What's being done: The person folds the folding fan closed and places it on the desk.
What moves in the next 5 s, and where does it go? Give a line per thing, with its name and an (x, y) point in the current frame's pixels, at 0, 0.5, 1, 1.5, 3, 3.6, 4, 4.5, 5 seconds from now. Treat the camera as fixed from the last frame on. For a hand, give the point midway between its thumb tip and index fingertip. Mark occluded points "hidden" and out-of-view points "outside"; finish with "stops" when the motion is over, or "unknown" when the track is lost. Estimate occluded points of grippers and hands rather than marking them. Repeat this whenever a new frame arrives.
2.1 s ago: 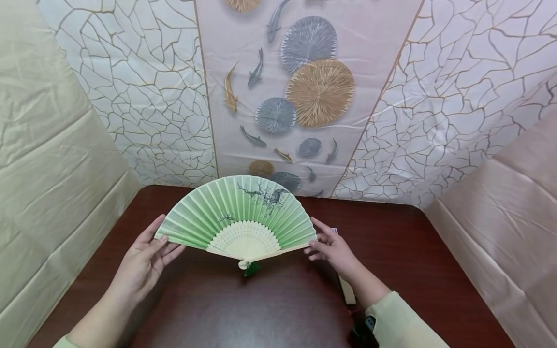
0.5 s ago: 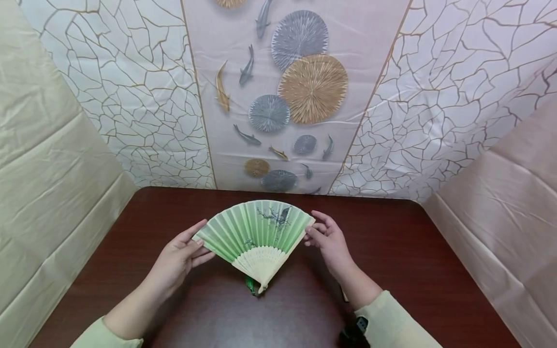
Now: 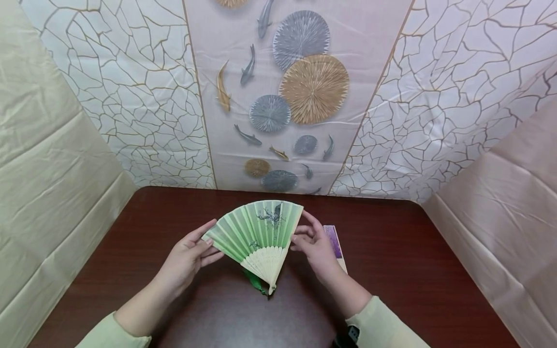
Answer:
green folding fan with tassel: (259, 242) (263, 243) (264, 244) (268, 244) (271, 243) (270, 245) stops
left hand: (221, 229) (226, 228) (235, 223) (246, 221) (260, 219) stops
right hand: (303, 223) (296, 231) (293, 233) (295, 232) (296, 231) (292, 232) stops

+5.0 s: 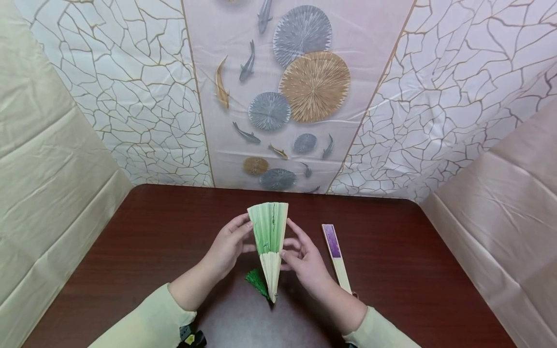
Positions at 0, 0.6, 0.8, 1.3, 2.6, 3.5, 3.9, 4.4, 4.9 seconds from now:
left hand: (262, 218) (262, 221) (263, 222) (265, 223) (268, 224) (271, 229) (274, 231) stops
right hand: (290, 235) (292, 235) (292, 235) (294, 235) (290, 237) (284, 241) (284, 241) (279, 243) (278, 245)

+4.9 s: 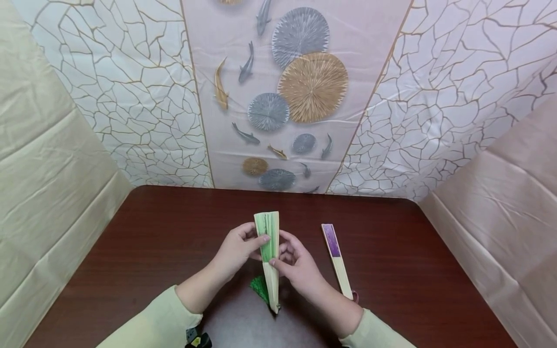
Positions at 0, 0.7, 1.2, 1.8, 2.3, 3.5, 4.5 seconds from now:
left hand: (276, 232) (276, 233) (274, 228) (271, 219) (274, 211) (282, 226) (281, 229)
right hand: (278, 245) (277, 247) (278, 246) (279, 249) (283, 250) (289, 269) (287, 268)

